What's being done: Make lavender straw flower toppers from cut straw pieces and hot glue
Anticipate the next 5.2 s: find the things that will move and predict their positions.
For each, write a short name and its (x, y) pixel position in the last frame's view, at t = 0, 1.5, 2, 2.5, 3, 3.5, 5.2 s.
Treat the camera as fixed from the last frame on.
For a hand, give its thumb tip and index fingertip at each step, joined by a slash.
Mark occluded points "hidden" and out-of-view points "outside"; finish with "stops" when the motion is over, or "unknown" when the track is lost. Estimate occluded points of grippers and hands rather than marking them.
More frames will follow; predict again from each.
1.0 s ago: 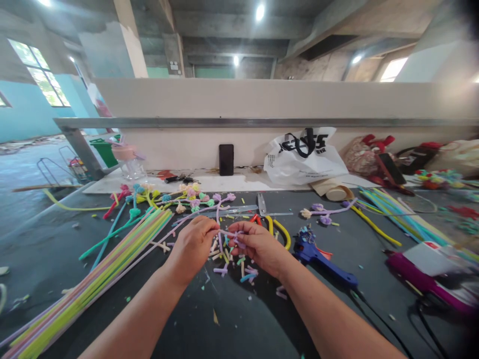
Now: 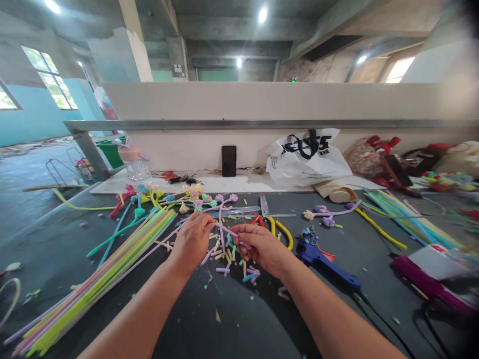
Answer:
lavender flower with stem: (235, 237) (235, 243) (254, 274) (274, 268) (247, 212) (207, 177) (207, 177)
left hand: (211, 223)/(214, 228) (231, 234)/(229, 227) (253, 258)/(262, 233) (257, 272)/(270, 258) (248, 285)/(246, 282) (244, 276)/(244, 275) unknown
right hand: (237, 236)/(231, 232) (230, 242)/(230, 248) unknown

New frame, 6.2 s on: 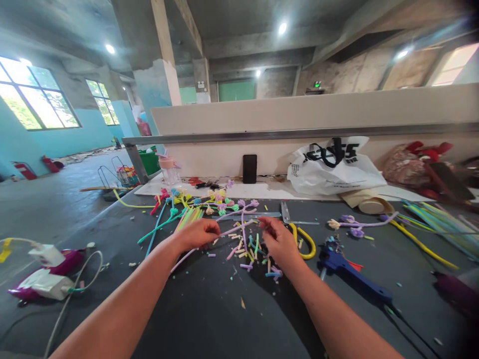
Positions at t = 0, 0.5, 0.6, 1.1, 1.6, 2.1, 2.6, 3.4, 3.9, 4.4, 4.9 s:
long lavender straw: (198, 244) (198, 242) (191, 239) (201, 253) (188, 257) (185, 257) (181, 256) (184, 259) (186, 259) stops
red and yellow scissors: (289, 225) (289, 225) (289, 225) (289, 225) (289, 225) (285, 229) (298, 221) (289, 279) (260, 272) (263, 273) (264, 279)
left hand: (218, 238)/(219, 239) (192, 263)/(200, 258) (184, 262)/(192, 258) (243, 246)/(252, 243) (229, 245)/(232, 247) (225, 234)/(227, 230) (220, 230)/(223, 225) (233, 238)/(237, 236) (232, 238)/(238, 239) (234, 242)/(242, 245) (237, 245)/(238, 255)
right hand: (266, 235)/(257, 221) (271, 223)/(263, 221) (276, 220)/(269, 217) (251, 239)/(245, 240) (275, 220)/(270, 217) (286, 236)/(288, 226) (284, 214)/(294, 220) (281, 293)/(277, 281) (255, 278)/(255, 265) (258, 279)/(258, 271) (260, 286)/(259, 277)

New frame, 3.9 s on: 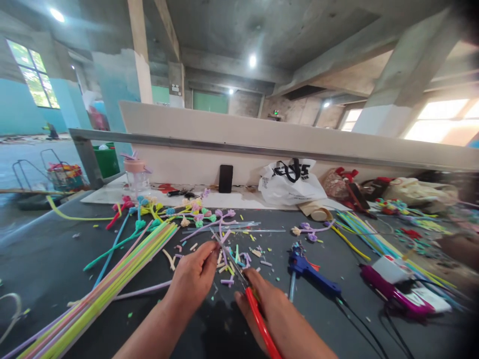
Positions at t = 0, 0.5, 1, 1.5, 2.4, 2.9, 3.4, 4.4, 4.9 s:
long lavender straw: (163, 285) (164, 286) (163, 288) (164, 290) (161, 289) (156, 291) (159, 291) (157, 292) (155, 296)
red and yellow scissors: (246, 286) (248, 287) (249, 293) (248, 297) (256, 297) (253, 289) stops
left hand: (216, 253)/(221, 253) (218, 256)/(225, 259) (221, 260)/(221, 271) (220, 262)/(217, 276) (224, 264)/(226, 274) (220, 264)/(220, 274) (224, 266)/(231, 265) (223, 265)/(233, 264) (222, 271)/(220, 286)
right hand: (241, 293)/(238, 279) (244, 294)/(241, 285) (245, 301)/(242, 291) (245, 308)/(243, 288) (251, 305)/(248, 297) (248, 302)/(249, 302) (250, 300)/(249, 299) (249, 300)/(250, 299) (248, 302)/(260, 314)

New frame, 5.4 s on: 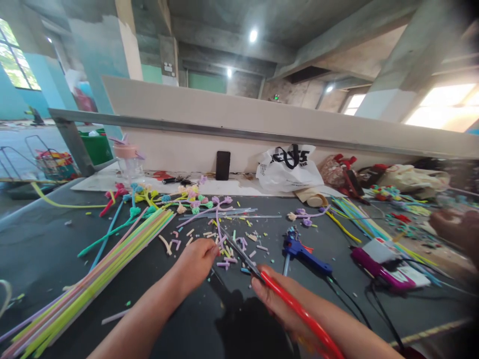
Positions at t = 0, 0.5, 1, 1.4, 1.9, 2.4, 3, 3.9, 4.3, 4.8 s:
long lavender straw: (117, 316) (120, 318) (119, 319) (117, 319) (219, 247) stops
red and yellow scissors: (260, 274) (250, 281) (248, 279) (248, 279) (250, 272) (248, 276) (248, 275) (245, 276) (247, 274) (251, 273)
left hand: (216, 246)/(219, 258) (222, 251)/(222, 265) (221, 251)/(221, 265) (222, 250)/(221, 266) (221, 248)/(213, 266) (219, 248)/(221, 259) (217, 247)/(217, 261) (218, 248)/(214, 264) (220, 247)/(214, 265) (219, 246)/(218, 260)
right hand: (247, 282)/(258, 291) (245, 292)/(244, 281) (244, 292)/(242, 279) (244, 290)/(241, 282) (244, 282)/(250, 289) (243, 288)/(247, 287) (241, 287)/(244, 283) (239, 286)/(242, 284) (242, 282)/(247, 290) (243, 282)/(248, 287)

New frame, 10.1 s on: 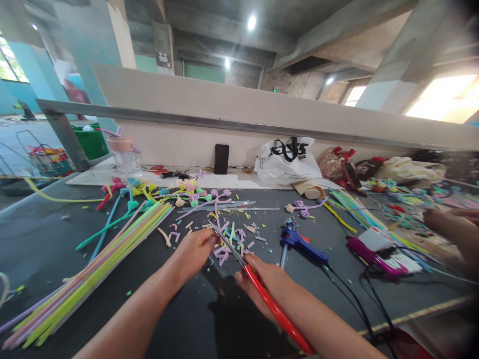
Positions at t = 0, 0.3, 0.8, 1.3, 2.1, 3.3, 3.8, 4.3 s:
left hand: (216, 239)/(214, 252) (216, 238)/(215, 251) (215, 236)/(217, 246) (217, 236)/(219, 246) (216, 237)/(220, 247) (215, 230)/(213, 244) (218, 231)/(215, 236) (216, 233)/(214, 239)
right hand: (238, 276)/(241, 274) (238, 274)/(241, 273) (240, 274)/(246, 278) (243, 269)/(248, 273) (240, 273)/(244, 274) (243, 267)/(250, 275) (242, 270)/(246, 274) (238, 275)/(241, 275)

